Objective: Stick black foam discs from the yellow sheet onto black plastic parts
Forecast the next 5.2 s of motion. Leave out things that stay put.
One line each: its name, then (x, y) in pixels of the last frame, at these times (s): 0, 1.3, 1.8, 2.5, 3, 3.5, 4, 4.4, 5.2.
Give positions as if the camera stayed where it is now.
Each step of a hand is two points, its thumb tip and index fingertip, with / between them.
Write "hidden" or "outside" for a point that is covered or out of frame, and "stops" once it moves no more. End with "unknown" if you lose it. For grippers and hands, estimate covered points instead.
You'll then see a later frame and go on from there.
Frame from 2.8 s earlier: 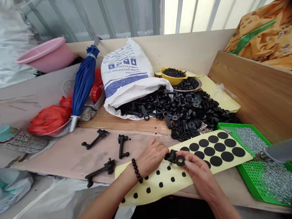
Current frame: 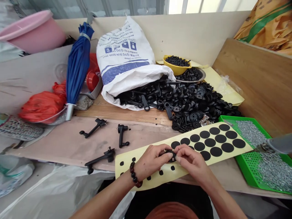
black plastic crank part: (167, 154) (120, 185) hidden hidden hidden hidden hidden hidden hidden
black plastic crank part: (100, 159) (100, 159) (100, 159) (100, 159) (100, 159) (105, 155) (157, 148) (168, 152) (170, 152)
black foam disc: (172, 157) (125, 182) hidden hidden hidden hidden hidden hidden hidden
black foam disc: (176, 145) (176, 145) (176, 145) (174, 146) (175, 147) (178, 151) (182, 147) (184, 151) (177, 154)
left hand: (172, 155)/(174, 155) (123, 191)/(128, 178) (165, 169)/(169, 159) (175, 157)/(175, 149) (129, 153)/(135, 147) (102, 162)/(108, 145) (151, 155)/(156, 144) (166, 157)/(173, 148) (166, 156)/(175, 147)
right hand: (177, 157)/(179, 163) (166, 166)/(160, 155) (180, 145)/(177, 146) (180, 147)/(179, 151) (179, 152)/(179, 155) (184, 155)/(185, 158) (188, 149)/(189, 153) (190, 150)/(192, 155) (184, 154)/(187, 158)

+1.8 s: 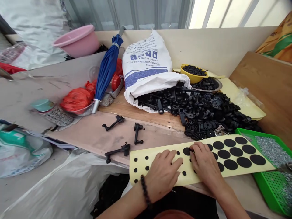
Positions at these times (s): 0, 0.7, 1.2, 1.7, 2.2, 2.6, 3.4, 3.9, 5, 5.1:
black plastic crank part: (118, 151) (118, 151) (118, 151) (122, 148) (170, 150) (180, 155) stops
black foam disc: (187, 151) (186, 152) (187, 153) (189, 156) (195, 153) (196, 157) (190, 159) stops
left hand: (177, 171)/(181, 162) (187, 162)/(187, 154) (145, 150)/(150, 145) (120, 154)/(125, 140) (165, 155)/(170, 146) (179, 159)/(185, 152) (179, 159)/(187, 152) (179, 159)/(188, 151) (183, 159)/(188, 156) (183, 159)/(188, 155)
right hand: (193, 151)/(189, 151) (192, 153)/(192, 157) (192, 157)/(191, 160) (196, 161)/(197, 164) (201, 156)/(202, 160) (204, 157)/(206, 162) (198, 159)/(200, 164) (197, 158)/(199, 164) stops

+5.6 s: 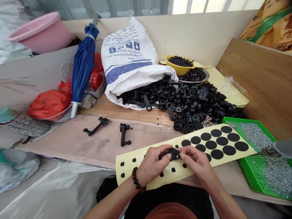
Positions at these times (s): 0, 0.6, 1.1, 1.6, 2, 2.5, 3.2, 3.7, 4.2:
black plastic crank part: (168, 153) (166, 156) (162, 165) (84, 181) hidden hidden hidden hidden hidden
black plastic crank part: (123, 134) (123, 134) (123, 134) (123, 134) (123, 134) (123, 134) (123, 134) (123, 134) (126, 125)
black foam disc: (175, 155) (171, 158) (164, 164) (88, 178) hidden hidden hidden hidden hidden
black foam disc: (194, 162) (194, 162) (194, 162) (194, 162) (194, 162) (186, 159) (186, 158) (186, 162) hidden
yellow sheet of foam discs: (184, 156) (184, 156) (184, 156) (184, 156) (184, 156) (176, 152) (175, 152) (177, 152) (178, 153)
left hand: (170, 155)/(174, 149) (170, 159)/(172, 154) (167, 167)/(171, 159) (95, 184)/(95, 169) (134, 180)/(149, 169) (185, 178)/(187, 167) (186, 170)/(187, 161) (172, 166)/(174, 159) (123, 129)/(125, 119)
right hand: (180, 154)/(181, 158) (183, 161)/(177, 162) (169, 161)/(162, 157) (195, 164)/(192, 159) (195, 162)/(193, 158) (192, 159)/(188, 157) (194, 158)/(191, 161) (191, 165)/(191, 170) unknown

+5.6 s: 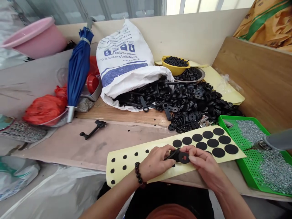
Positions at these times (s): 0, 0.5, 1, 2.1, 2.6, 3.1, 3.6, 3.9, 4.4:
black foam disc: (184, 158) (180, 158) (179, 158) (179, 158) (179, 158) (179, 158) (179, 158) (178, 158) (176, 159)
left hand: (173, 161)/(176, 154) (171, 160)/(178, 152) (172, 158)/(177, 152) (173, 154)/(178, 152) (173, 156)/(179, 152) (173, 155)/(178, 152) (175, 155)/(179, 153) (177, 159)/(178, 154) (175, 159)/(177, 155)
right hand: (189, 156)/(193, 162) (185, 157)/(190, 162) (185, 157)/(189, 162) (184, 156)/(188, 162) (185, 157)/(190, 163) (184, 157)/(188, 163) (184, 157)/(188, 163) (183, 157)/(187, 163) (179, 158)/(183, 163)

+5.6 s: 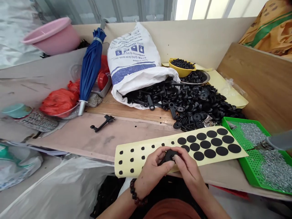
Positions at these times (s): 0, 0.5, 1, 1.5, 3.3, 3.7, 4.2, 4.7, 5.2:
black plastic crank part: (168, 157) (96, 185) hidden hidden hidden hidden hidden hidden hidden
black plastic crank part: (103, 124) (103, 124) (103, 124) (103, 124) (110, 120) (180, 146) (180, 150) stops
black foam disc: (171, 156) (101, 178) hidden hidden hidden hidden hidden hidden hidden
black foam disc: (185, 148) (185, 148) (185, 149) (183, 149) (192, 149) (196, 152) (188, 152) (185, 153) (185, 153)
left hand: (176, 163)/(175, 152) (103, 181)/(106, 166) (188, 163)/(183, 155) (186, 163)/(185, 153) (115, 118)/(111, 118) (182, 151)/(182, 140) (180, 154)/(186, 149) (180, 154)/(186, 149) (181, 154)/(187, 151)
right hand: (176, 157)/(169, 151) (189, 150)/(186, 148) (188, 152)/(187, 149) (190, 149)/(188, 151) (197, 149)/(200, 156) (202, 151)/(204, 158) (194, 151)/(198, 158) (191, 152)/(194, 158) (191, 153)/(194, 159)

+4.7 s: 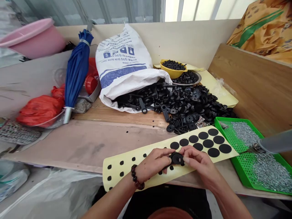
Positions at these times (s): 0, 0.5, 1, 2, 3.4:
black plastic crank part: (172, 158) (172, 159) (170, 158) (172, 160) (144, 177)
black foam disc: (178, 159) (178, 160) (178, 160) (176, 162) (148, 173)
left hand: (172, 160)/(179, 154) (174, 161)/(180, 156) (175, 160)/(178, 156) (174, 159)/(174, 159) (146, 182)/(151, 170)
right hand: (184, 157)/(188, 164) (183, 158)/(187, 164) (183, 159)/(186, 164) (184, 158)/(180, 161) (151, 180)/(142, 171)

